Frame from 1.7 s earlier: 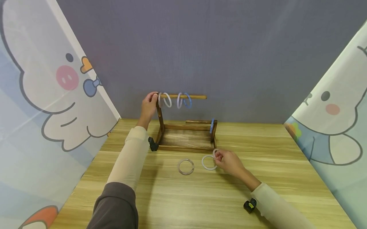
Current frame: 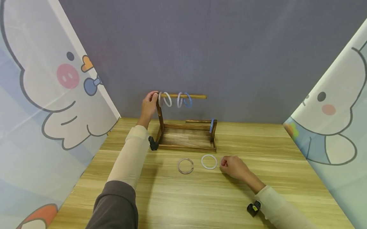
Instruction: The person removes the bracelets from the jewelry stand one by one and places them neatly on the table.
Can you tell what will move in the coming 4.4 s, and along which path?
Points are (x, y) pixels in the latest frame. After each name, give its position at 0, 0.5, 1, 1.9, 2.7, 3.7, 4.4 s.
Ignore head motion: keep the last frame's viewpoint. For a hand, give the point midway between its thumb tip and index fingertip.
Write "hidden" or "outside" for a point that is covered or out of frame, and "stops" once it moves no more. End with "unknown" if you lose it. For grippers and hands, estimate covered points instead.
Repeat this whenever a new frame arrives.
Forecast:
right hand: (224, 170) (219, 166) (215, 159) (214, 154) (213, 152) (212, 142) (211, 132)

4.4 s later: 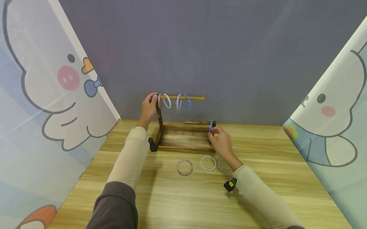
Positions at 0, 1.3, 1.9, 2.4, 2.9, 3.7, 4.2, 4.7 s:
deep blue bracelet: (211, 127) (211, 126) (210, 125) (207, 125) (203, 125) (199, 126) stops
right hand: (210, 133) (210, 129) (209, 129) (206, 129) (202, 130) (197, 130) stops

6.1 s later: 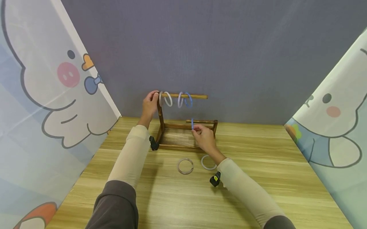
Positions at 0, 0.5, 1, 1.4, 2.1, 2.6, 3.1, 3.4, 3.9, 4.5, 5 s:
deep blue bracelet: (193, 125) (188, 124) (185, 124) (185, 127) (188, 136) (194, 140) (196, 143) (198, 145) (202, 146) (207, 149) (214, 154)
right hand: (191, 131) (188, 130) (184, 130) (185, 133) (187, 143) (193, 147) (195, 151) (196, 153) (200, 155) (206, 158) (213, 164)

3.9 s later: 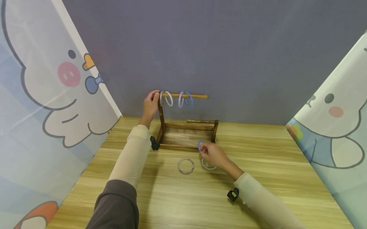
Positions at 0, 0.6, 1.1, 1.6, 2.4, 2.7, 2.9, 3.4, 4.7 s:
deep blue bracelet: (202, 146) (208, 149) (214, 154) (217, 163) (222, 176) (222, 179) (222, 181) (224, 182) (228, 184)
right hand: (200, 155) (206, 158) (213, 164) (217, 173) (223, 187) (223, 191) (224, 194) (225, 195) (219, 174)

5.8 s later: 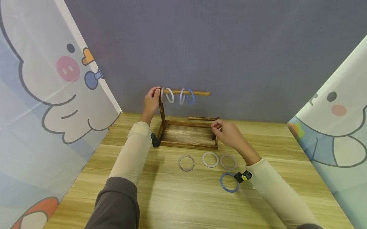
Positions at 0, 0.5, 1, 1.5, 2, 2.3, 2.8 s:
right hand: (212, 129) (205, 113) (196, 101) (192, 98) (190, 97) stops

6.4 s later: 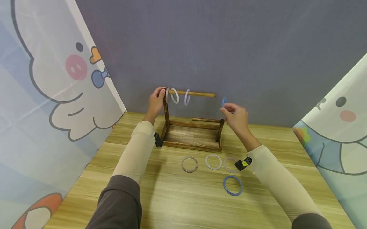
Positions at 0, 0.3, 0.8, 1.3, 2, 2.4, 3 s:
periwinkle blue bracelet: (224, 104) (225, 107) (226, 115) (226, 124) (221, 137) (218, 143) (216, 152)
right hand: (223, 107) (223, 111) (223, 120) (222, 129) (218, 144) (215, 153) (213, 162)

